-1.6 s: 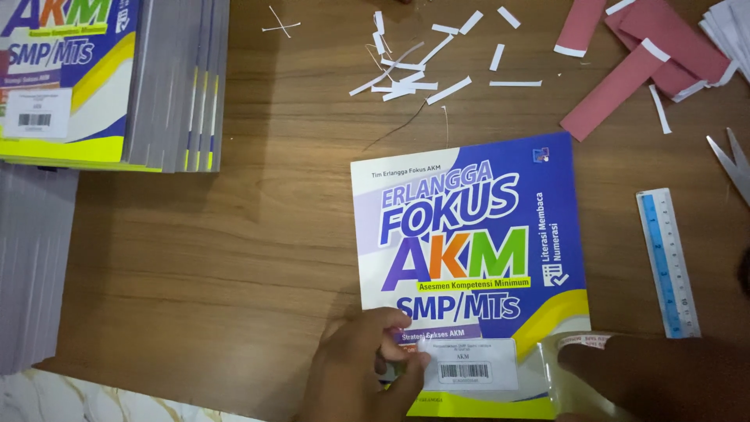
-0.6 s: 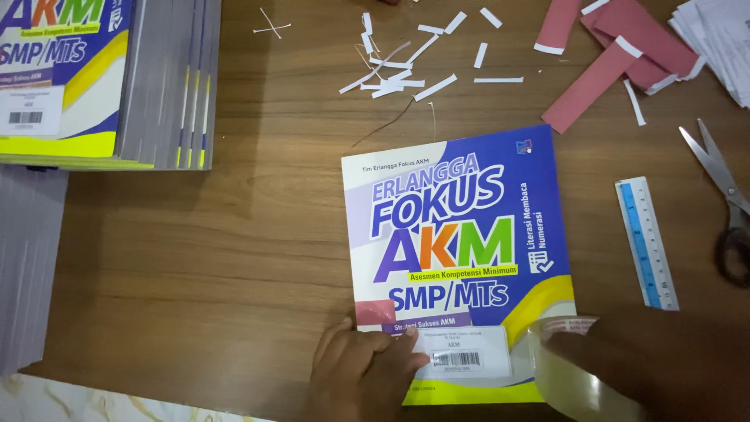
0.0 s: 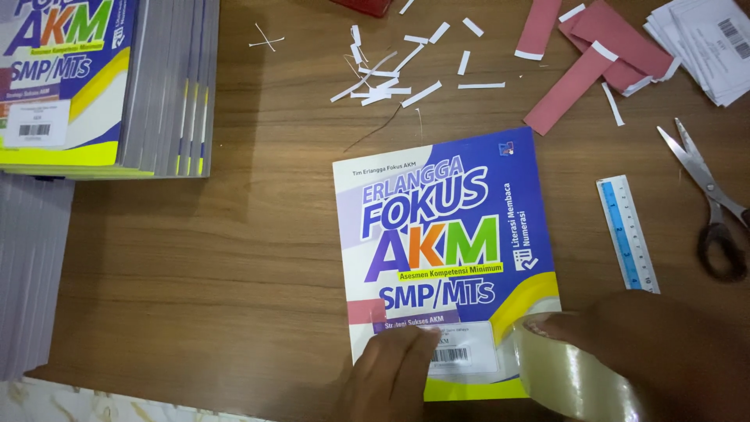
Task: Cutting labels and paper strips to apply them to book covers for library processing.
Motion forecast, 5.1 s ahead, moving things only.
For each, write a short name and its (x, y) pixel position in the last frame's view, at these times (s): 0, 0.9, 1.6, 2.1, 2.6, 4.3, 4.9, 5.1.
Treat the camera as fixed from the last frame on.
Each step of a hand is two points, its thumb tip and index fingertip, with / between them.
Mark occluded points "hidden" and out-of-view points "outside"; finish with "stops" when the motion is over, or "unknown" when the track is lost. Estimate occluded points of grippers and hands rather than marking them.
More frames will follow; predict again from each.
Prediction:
roll of clear packing tape: (577, 368) (567, 368) (576, 359) (568, 359) (572, 351) (595, 340) stops
black-handled scissors: (710, 191) (710, 191) (710, 191) (710, 191) (710, 191) (525, 377) (519, 379) (519, 379)
left hand: (434, 360)/(438, 356) (422, 380)/(454, 350) (444, 362)/(454, 335) (456, 355)/(471, 326) (496, 399)/(472, 317) (550, 337)/(523, 319) stops
right hand: (558, 337)/(545, 338) (578, 348)/(554, 335) outside/(548, 318) outside/(549, 317) outside/(577, 290) outside outside outside

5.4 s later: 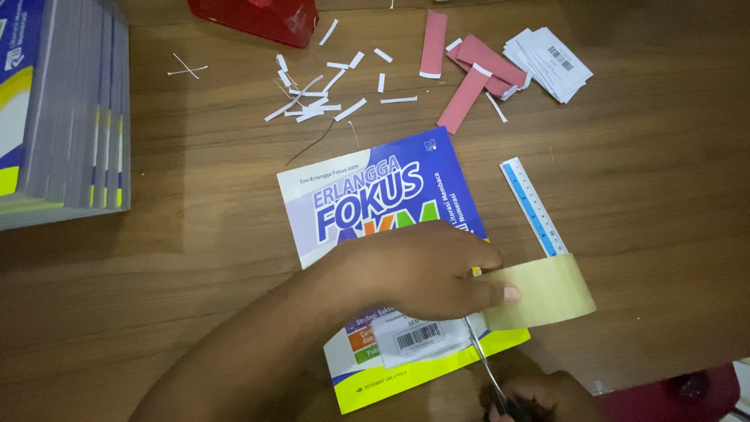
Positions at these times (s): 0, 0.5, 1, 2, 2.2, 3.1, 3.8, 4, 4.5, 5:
purple and yellow Fokus AKM book: (398, 267) (398, 267) (398, 267) (398, 267) (408, 266) (413, 261) (389, 248) (357, 224) (343, 221) (343, 221)
roll of clear packing tape: (538, 292) (538, 293) (537, 295) (350, 299) (341, 355) (417, 340) (399, 294) (315, 302) outside (398, 378)
black-handled scissors: (486, 366) (487, 366) (488, 367) (492, 189) (456, 154) (475, 152) (410, 132) (354, 128) (345, 157) (341, 161)
left hand: (505, 297)/(483, 292) (507, 300)/(475, 294) (507, 300)/(486, 294) (329, 362)/(337, 343) outside/(326, 379) (452, 412)/(418, 292) (421, 369)/(379, 241) (346, 377)/(265, 242) outside/(382, 389) outside/(341, 295)
right hand: outside outside (493, 421)/outside (508, 257)/(518, 196) (465, 220)/(477, 166) (457, 207)/(463, 165) (415, 188)/(433, 150) (379, 176)/(399, 124) (380, 225)/(396, 154) (425, 381)/(413, 350)

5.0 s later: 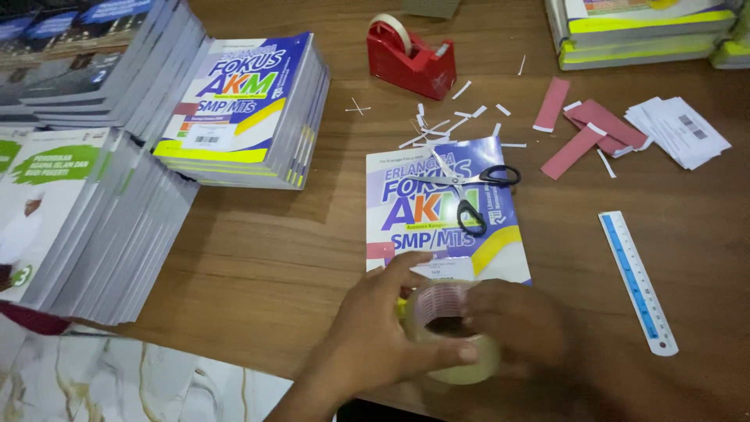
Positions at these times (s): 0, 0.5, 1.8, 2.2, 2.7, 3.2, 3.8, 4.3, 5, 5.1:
roll of clear packing tape: (452, 331) (472, 310) (521, 310) (520, 312) (510, 300) stops
left hand: (462, 356)/(428, 259) (418, 307)/(419, 298) (398, 294)/(401, 288) (403, 295)/(396, 270) (402, 294)/(397, 287) (393, 289)/(393, 292) (398, 294)/(392, 275) (402, 297)/(394, 279) (403, 298)/(392, 296) (403, 300)/(400, 291)
right hand: (474, 354)/(470, 321) (485, 350)/(497, 312) (520, 356)/(490, 285) (521, 356)/(502, 289) (505, 339)/(486, 281) stops

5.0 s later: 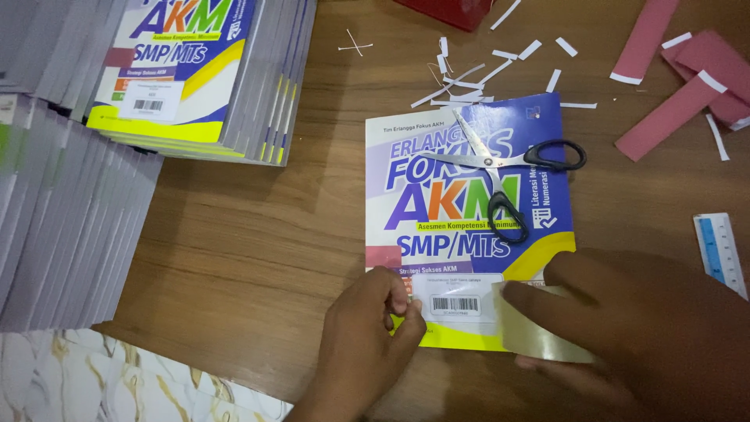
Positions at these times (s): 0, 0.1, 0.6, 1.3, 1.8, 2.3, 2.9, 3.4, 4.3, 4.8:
roll of clear packing tape: (553, 321) (554, 321) (539, 298) (571, 303) (584, 291) (578, 296) (573, 294) (579, 298) (591, 288) (598, 280)
black-handled scissors: (490, 162) (490, 162) (490, 162) (490, 162) (490, 162) (490, 162) (490, 162) (490, 162) (701, 238) (593, 303)
left hand: (413, 311)/(398, 311) (413, 313)/(408, 302) (468, 376)/(433, 287) outside/(465, 292) outside/(470, 297) outside/(492, 326) (476, 404)/(507, 318) (492, 377)/(513, 307) (532, 278)/(529, 276) (542, 265)/(537, 266)
right hand: (539, 368)/(517, 298) (539, 367)/(517, 295) (565, 352)/(548, 250) (620, 324)/(578, 256) (620, 328)/(583, 242) (603, 323)/(592, 238) (599, 309)/(582, 251) (668, 291)/(620, 207) (672, 293)/(675, 260) unknown

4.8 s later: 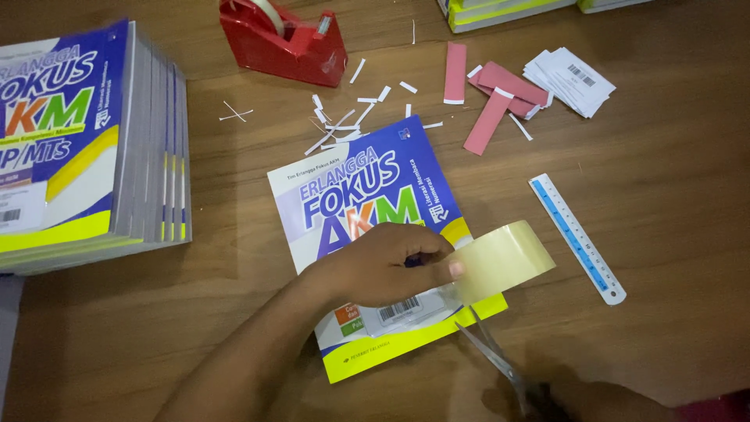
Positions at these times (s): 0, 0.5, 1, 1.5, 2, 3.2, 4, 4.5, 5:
purple and yellow Fokus AKM book: (380, 246) (380, 246) (380, 246) (380, 246) (380, 246) (394, 240) stops
roll of clear packing tape: (500, 260) (506, 266) (507, 266) (506, 265) (505, 251) (348, 320) (421, 309) (351, 215) (340, 206)
black-handled scissors: (507, 281) (471, 344) (470, 338) (472, 342) (509, 357) (464, 153) (460, 149) (448, 150) (453, 158)
left hand: (454, 262)/(454, 265) (463, 269)/(452, 277) (463, 270)/(453, 276) (460, 270)/(452, 273) (456, 259)/(462, 260) (404, 351)/(362, 270) (475, 321)/(441, 260) (417, 247)/(370, 179) (395, 378)/(378, 306)

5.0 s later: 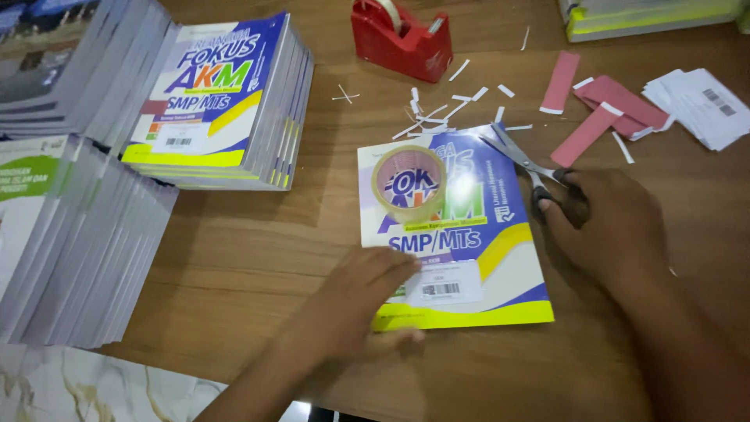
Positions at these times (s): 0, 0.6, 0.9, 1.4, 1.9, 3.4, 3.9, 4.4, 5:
purple and yellow Fokus AKM book: (451, 227) (451, 227) (451, 227) (444, 222) (446, 223) (421, 203) (420, 195) (451, 191) (270, 89)
roll of clear packing tape: (409, 183) (409, 183) (409, 183) (416, 184) (503, 173) (621, 173) (621, 173) (621, 173) hidden
left hand: (417, 330)/(418, 267) (403, 324)/(396, 313) (381, 293)/(372, 269) (394, 263)/(395, 258) (376, 238)/(367, 228) (379, 268)/(345, 228) (338, 240)/(343, 251) (365, 302)/(365, 268) (138, 171)/(133, 150)
right hand: (552, 208)/(571, 185) (468, 264)/(471, 223) (446, 239)/(448, 194) (428, 217)/(413, 203) (499, 216)/(489, 195) (487, 256)/(500, 247) (509, 268)/(504, 242) (522, 257)/(518, 251) (310, 149)/(306, 138)

